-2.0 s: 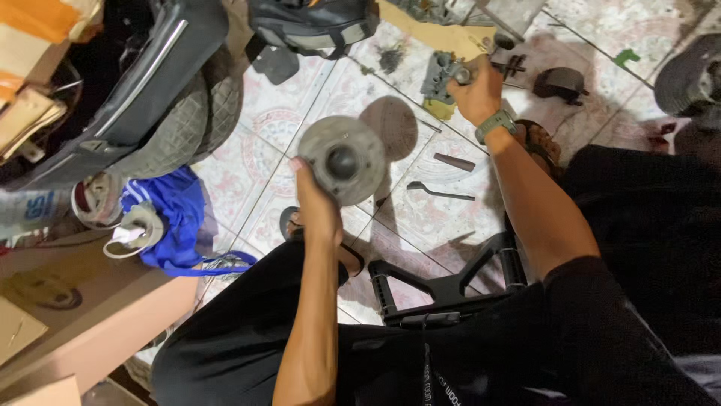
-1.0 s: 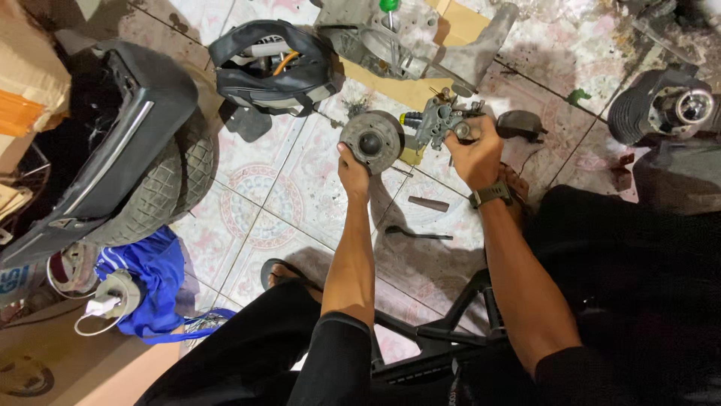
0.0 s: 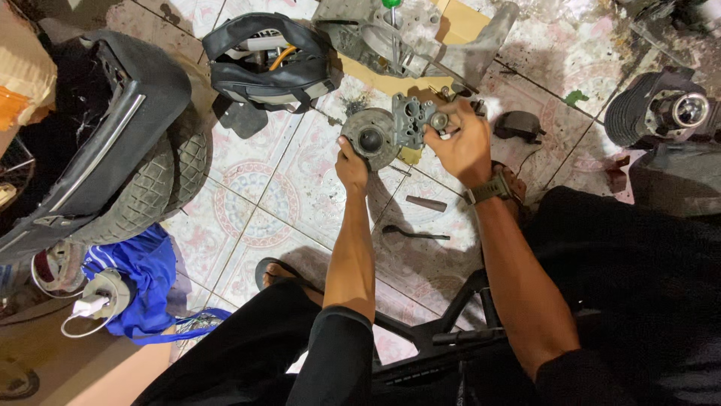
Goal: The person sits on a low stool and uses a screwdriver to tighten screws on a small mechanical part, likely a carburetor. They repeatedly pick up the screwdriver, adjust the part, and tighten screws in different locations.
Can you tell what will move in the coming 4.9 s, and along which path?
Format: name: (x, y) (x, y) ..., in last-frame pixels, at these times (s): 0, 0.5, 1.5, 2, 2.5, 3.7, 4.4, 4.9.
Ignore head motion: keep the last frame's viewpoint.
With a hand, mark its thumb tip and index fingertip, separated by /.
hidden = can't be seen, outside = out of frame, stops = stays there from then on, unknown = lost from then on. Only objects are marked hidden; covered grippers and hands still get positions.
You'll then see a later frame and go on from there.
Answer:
round gray metal flanged hub: (371, 139) (359, 148) (363, 141) stops
gray metal carburetor: (421, 121) (389, 130) (335, 210) (320, 228) (316, 257) (327, 286) stops
yellow and black screwdriver: (410, 117) (410, 117) (410, 117) (413, 116) (444, 109) outside outside outside
left hand: (341, 136)/(349, 147) (326, 139)/(322, 153) (297, 194)/(334, 189) (274, 221)/(314, 209) (263, 249)/(316, 227) (270, 278)/(323, 256) (277, 273)/(322, 256) (277, 271)/(321, 258)
right hand: (425, 129)/(435, 112) (403, 125)/(416, 102) (431, 118)/(429, 106) (429, 123)/(431, 112) (445, 118)/(437, 83) (433, 396)/(463, 327) outside/(402, 332) outside/(371, 377)

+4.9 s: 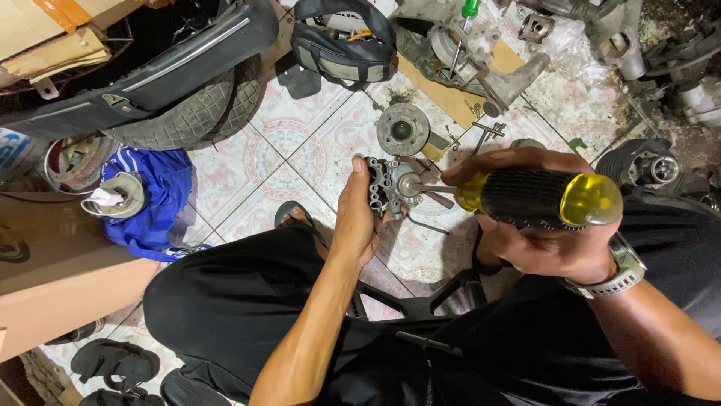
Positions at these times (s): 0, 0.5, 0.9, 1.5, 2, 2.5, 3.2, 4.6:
gray metal carburetor: (393, 186) (398, 189) (398, 188) (406, 192) (412, 193) stops
yellow and black screwdriver: (493, 193) (491, 192) (488, 168) (480, 181) (487, 176) (497, 167) (498, 184) (493, 185)
left hand: (358, 160)/(388, 168) (364, 163)/(392, 167) (364, 163)/(392, 168) (373, 166)/(404, 172) (381, 167)/(401, 169) (385, 156)/(408, 172) (383, 164)/(410, 168) (376, 162)/(404, 169)
right hand: (487, 224)/(482, 166) (451, 233)/(460, 171) (456, 198)/(449, 165) (451, 210)/(475, 167) (468, 204)/(498, 152) (475, 192)/(478, 172) (494, 200)/(501, 155) (466, 220)/(499, 164)

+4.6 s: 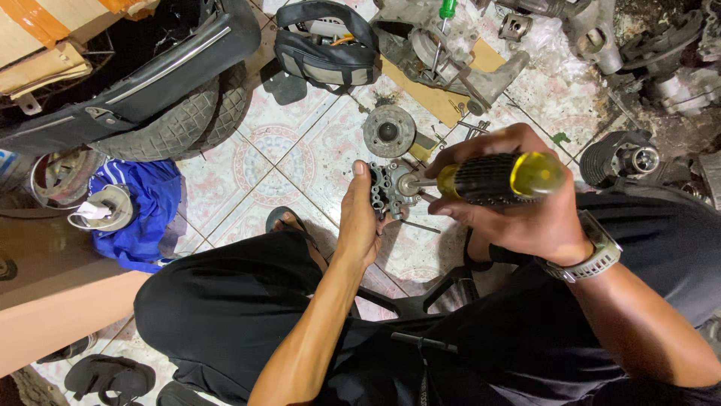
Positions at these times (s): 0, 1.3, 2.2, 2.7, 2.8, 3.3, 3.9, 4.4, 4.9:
yellow and black screwdriver: (464, 180) (450, 167) (450, 165) (454, 162) (454, 166) (467, 161) (458, 173) (448, 169) (460, 176)
right hand: (442, 216)/(470, 160) (439, 190)/(454, 141) (433, 195)/(439, 145) (440, 188)/(440, 154) (437, 194)/(439, 161) (443, 186)/(472, 123) (445, 196)/(477, 146) (445, 172)/(465, 135) (433, 184)/(441, 174)

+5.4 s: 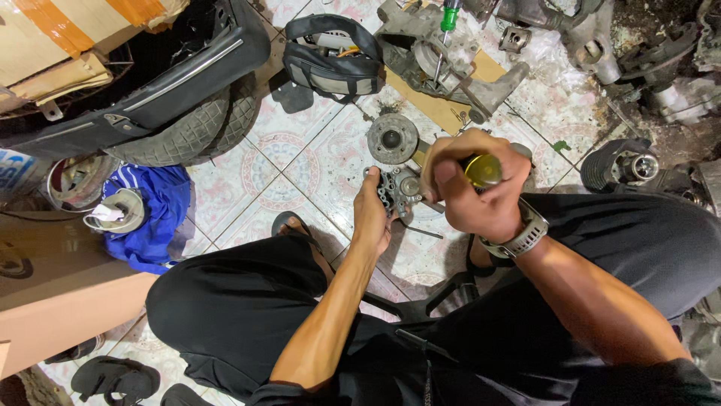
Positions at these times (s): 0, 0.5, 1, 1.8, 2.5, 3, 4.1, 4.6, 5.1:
gray metal carburetor: (395, 191) (335, 170) (350, 174) (351, 176) (348, 169) (344, 170) (369, 117) (378, 120) (366, 123)
yellow and black screwdriver: (471, 173) (433, 152) (432, 175) (431, 184) (432, 177) (434, 178) (445, 136) (435, 183) (433, 180)
left hand: (374, 168)/(392, 181) (325, 153)/(324, 164) (338, 155)/(343, 159) (335, 160)/(339, 173) (334, 155)/(337, 166) (334, 151)/(335, 167) (323, 85)/(377, 87) (339, 90)/(392, 106) (323, 99)/(379, 111)
right hand: (432, 161)/(434, 184) (445, 155)/(452, 137) (444, 183)/(448, 171) (437, 202)/(446, 180) (437, 200)/(446, 175) (443, 197)/(451, 175) (443, 150)/(443, 133) (432, 191)/(441, 180) (428, 187)/(440, 178)

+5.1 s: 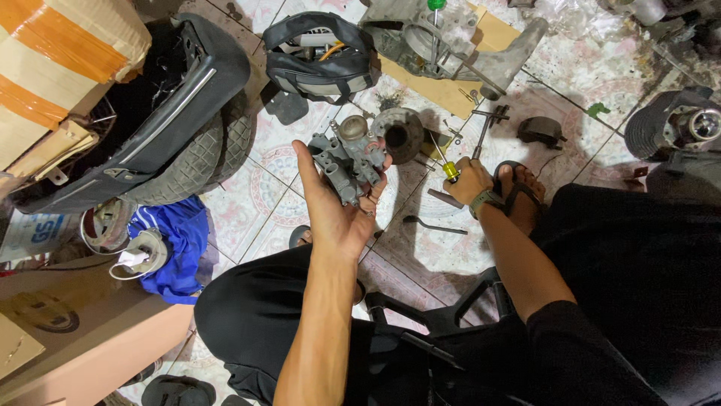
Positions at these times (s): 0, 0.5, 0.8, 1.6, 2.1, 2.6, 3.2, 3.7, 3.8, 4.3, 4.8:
gray metal carburetor: (347, 158) (361, 159) (357, 164) (380, 189) (398, 254) (394, 246) (396, 258) (410, 259) (413, 264) (409, 281) (406, 284)
small metal screw: hidden hidden hidden (427, 102) (435, 215) (441, 242) (446, 194) (437, 225) (429, 247) (401, 275) (397, 279)
left hand: (293, 143)/(361, 139) (305, 141)/(368, 144) (313, 144)/(364, 147) (370, 179)/(355, 174) (425, 284)/(381, 216) (409, 278)/(362, 215) (407, 286)/(375, 223) (420, 289)/(389, 231) (422, 293)/(390, 236) (421, 309)/(393, 247) (424, 311)/(396, 249)
right hand: (445, 181)/(457, 168) (456, 137)/(460, 131) (446, 126)/(444, 120) (425, 111)/(425, 100) (452, 225)/(446, 202) (455, 242)/(452, 226) (455, 204)/(460, 180) (448, 233)/(445, 209) (441, 257)/(432, 234) (414, 280)/(401, 272) (410, 285)/(401, 280)

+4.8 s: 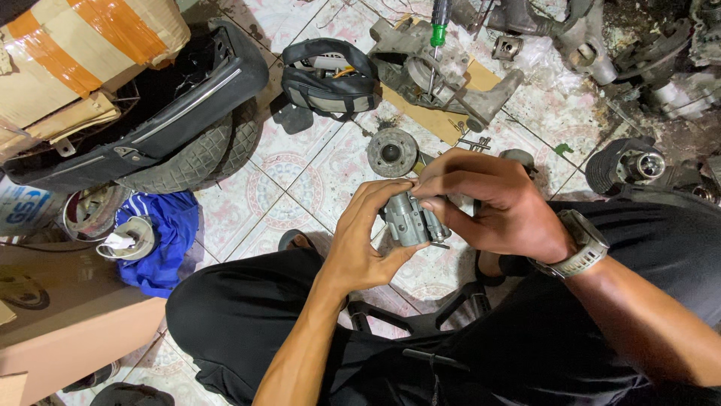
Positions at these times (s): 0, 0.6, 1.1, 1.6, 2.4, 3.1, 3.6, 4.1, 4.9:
gray metal carburetor: (413, 219) (422, 224) stops
left hand: (427, 243)/(408, 188) (426, 254)/(405, 189) (428, 257)/(404, 191) stops
right hand: (422, 202)/(416, 196) (438, 193)/(429, 177) (423, 200)/(413, 186) (426, 202)/(408, 190) (427, 205)/(407, 194) (429, 205)/(407, 188) (422, 211)/(413, 190) (426, 208)/(413, 193) (424, 213)/(423, 198)

